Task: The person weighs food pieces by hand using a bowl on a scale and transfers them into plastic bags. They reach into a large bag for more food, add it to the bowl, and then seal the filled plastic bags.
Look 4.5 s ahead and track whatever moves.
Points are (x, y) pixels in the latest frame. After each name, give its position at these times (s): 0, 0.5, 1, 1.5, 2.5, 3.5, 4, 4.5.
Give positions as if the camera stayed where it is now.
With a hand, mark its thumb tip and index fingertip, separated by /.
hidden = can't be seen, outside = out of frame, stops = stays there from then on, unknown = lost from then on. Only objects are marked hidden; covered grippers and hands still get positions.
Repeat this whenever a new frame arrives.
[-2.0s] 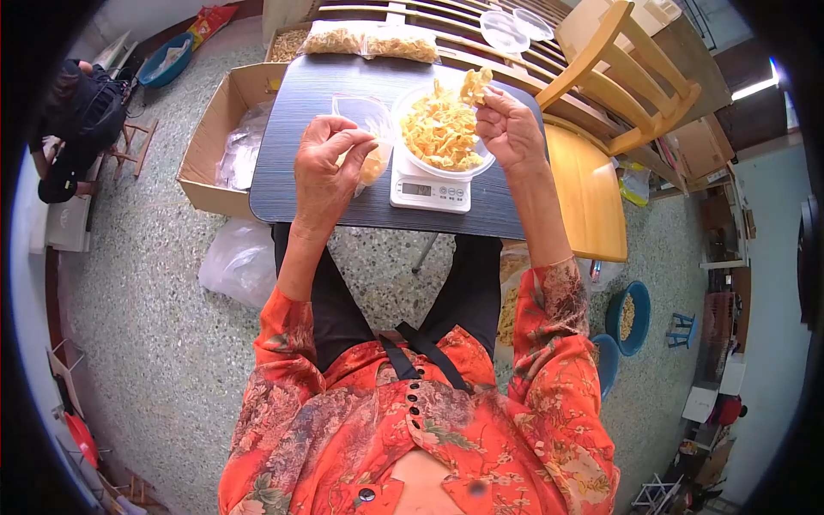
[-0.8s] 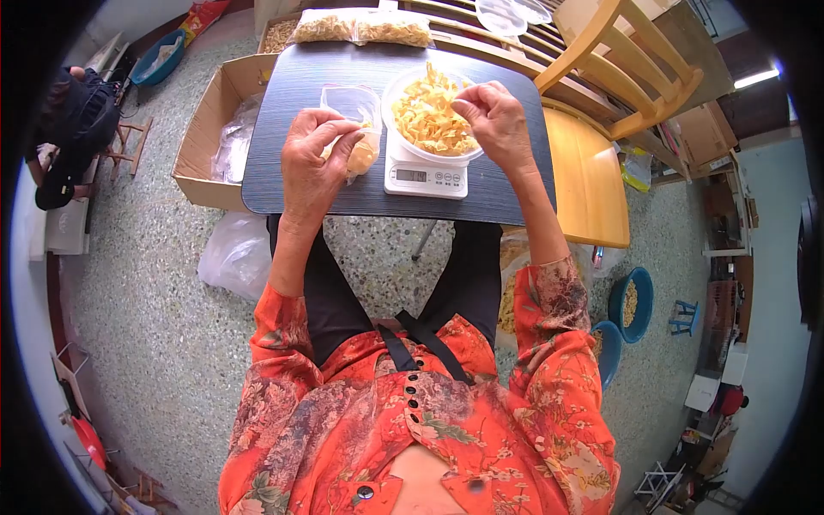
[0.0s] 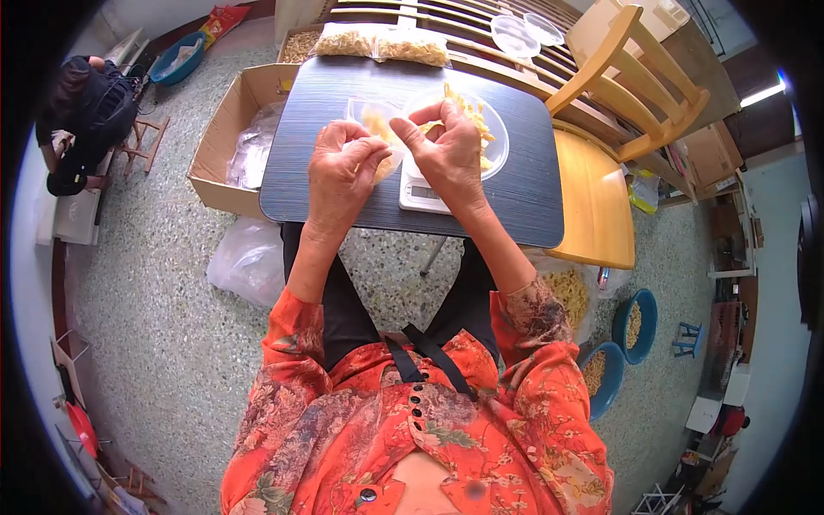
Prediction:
small clear zip bag: (376, 134) (355, 134) (355, 141) (361, 141) (371, 150) (376, 147) (379, 146) (386, 139)
small yellow dried food piece: hidden hidden hidden hidden hidden hidden (489, 129) (396, 130)
left hand: (382, 154)/(382, 143) (358, 137)/(352, 127) (360, 150)/(356, 141) (367, 153)/(364, 144) (379, 155)/(376, 145) unknown
right hand: (400, 120)/(416, 125) (488, 128)/(492, 127) (461, 137)/(464, 125) (466, 129)/(471, 123) (392, 120)/(399, 103) (464, 127)/(467, 122) (494, 111)/(492, 111) (417, 135)/(419, 127)

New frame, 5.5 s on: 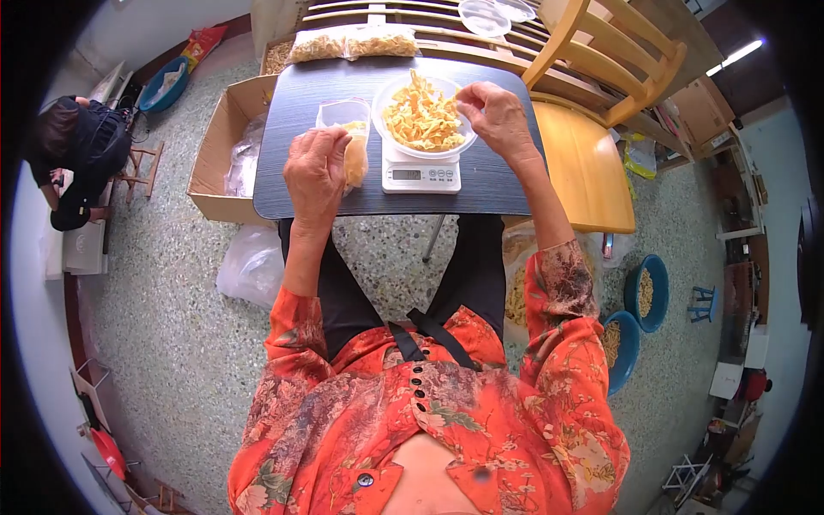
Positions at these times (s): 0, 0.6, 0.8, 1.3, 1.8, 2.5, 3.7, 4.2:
short yellow dried food strip: hidden hidden (439, 110) (469, 73) (361, 126) hidden hidden hidden
right hand: (464, 105)/(463, 98) (437, 125)/(432, 118) (442, 114)/(440, 107) (464, 80)/(469, 75) (372, 115)/(373, 102) (435, 116)/(439, 104) (445, 76)/(456, 69) (473, 59)/(477, 64)

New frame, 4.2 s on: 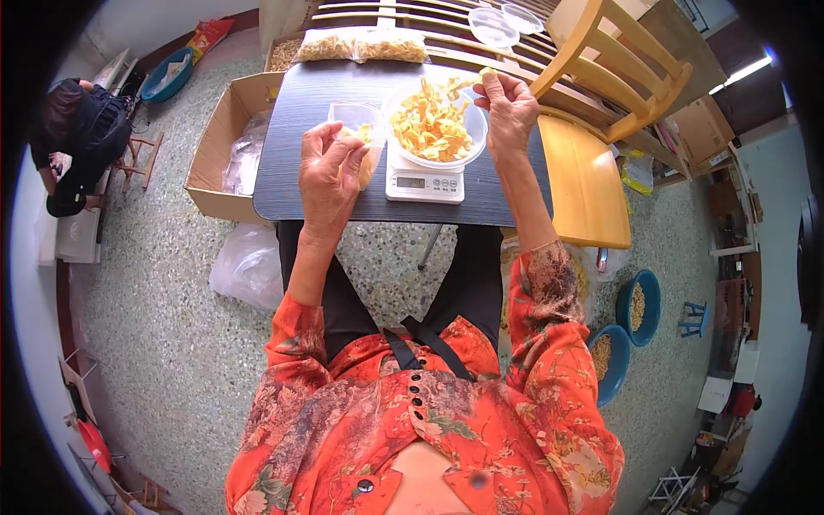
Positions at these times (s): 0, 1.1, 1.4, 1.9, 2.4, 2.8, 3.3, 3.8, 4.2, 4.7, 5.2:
small clear zip bag: (360, 140) (335, 143) (344, 147) (328, 157) (312, 171) (311, 206) (322, 232) (346, 245) (371, 259) (371, 265) (363, 268)
left hand: (364, 151)/(360, 140) (340, 159)/(336, 150) (296, 141)/(281, 119) (306, 132)/(313, 129) (305, 153)/(304, 157) (344, 214)/(340, 209) (284, 237)/(277, 205) (338, 263)/(318, 222) (358, 271)/(368, 260) (367, 268)/(358, 241) (345, 259)/(338, 256)
right hand: (486, 70)/(489, 75) (331, 189)/(342, 163) (343, 144)/(341, 137) (334, 175)/(347, 153) (327, 203)/(321, 164) (356, 242)/(351, 216) (333, 239)/(325, 225) (350, 268)/(351, 244) (369, 285)/(369, 253) (379, 283)/(368, 262) (395, 267)/(383, 260)

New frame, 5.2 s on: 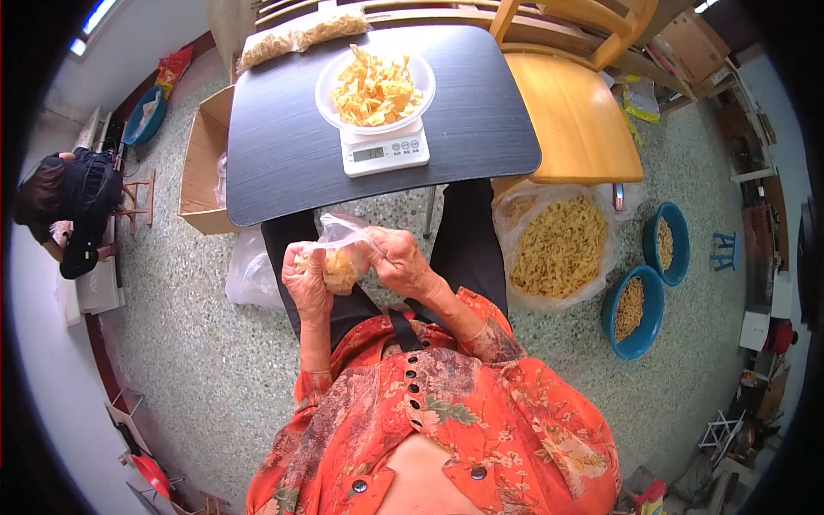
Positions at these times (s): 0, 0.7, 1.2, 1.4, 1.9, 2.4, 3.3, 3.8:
small clear zip bag: (335, 255) (317, 244) (322, 281) (334, 291) (352, 291) (337, 278) (302, 237) (306, 234)
left hand: (317, 250)/(312, 248) (318, 261)/(305, 236) (324, 300)/(323, 286) (333, 312)/(330, 306) (352, 310)/(347, 304) (334, 289)/(330, 282) (291, 247)/(286, 240) (294, 243)/(290, 236)
right hand: (362, 248)/(350, 243) (342, 248)/(343, 237) (334, 301)/(333, 293) (350, 306)/(352, 296) (367, 297)/(369, 290) (373, 283)/(376, 266) (378, 298)/(380, 292) (361, 294)/(367, 287)

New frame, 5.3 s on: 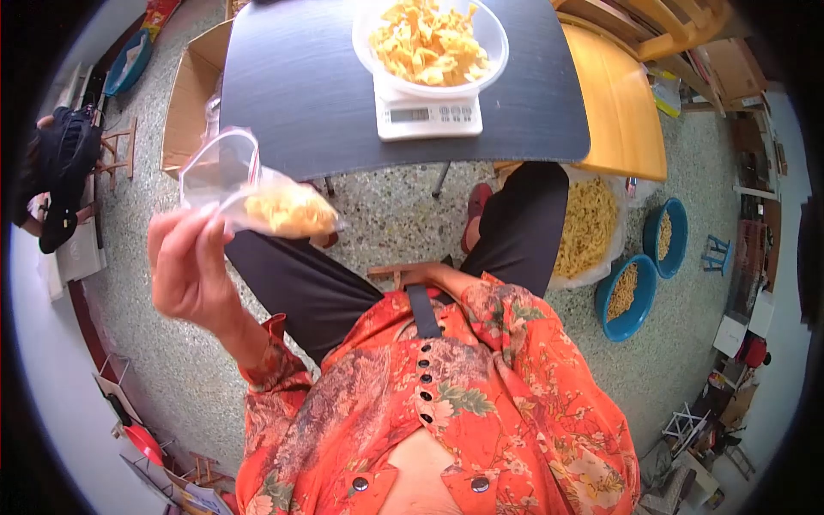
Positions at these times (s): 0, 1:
small clear zip bag: (257, 193) (234, 100)
small wooden stool: (386, 272) (375, 255)
left hand: (213, 216)/(205, 208) (207, 132)/(198, 111)
right hand: (383, 289)/(397, 283) (376, 263)/(390, 258)

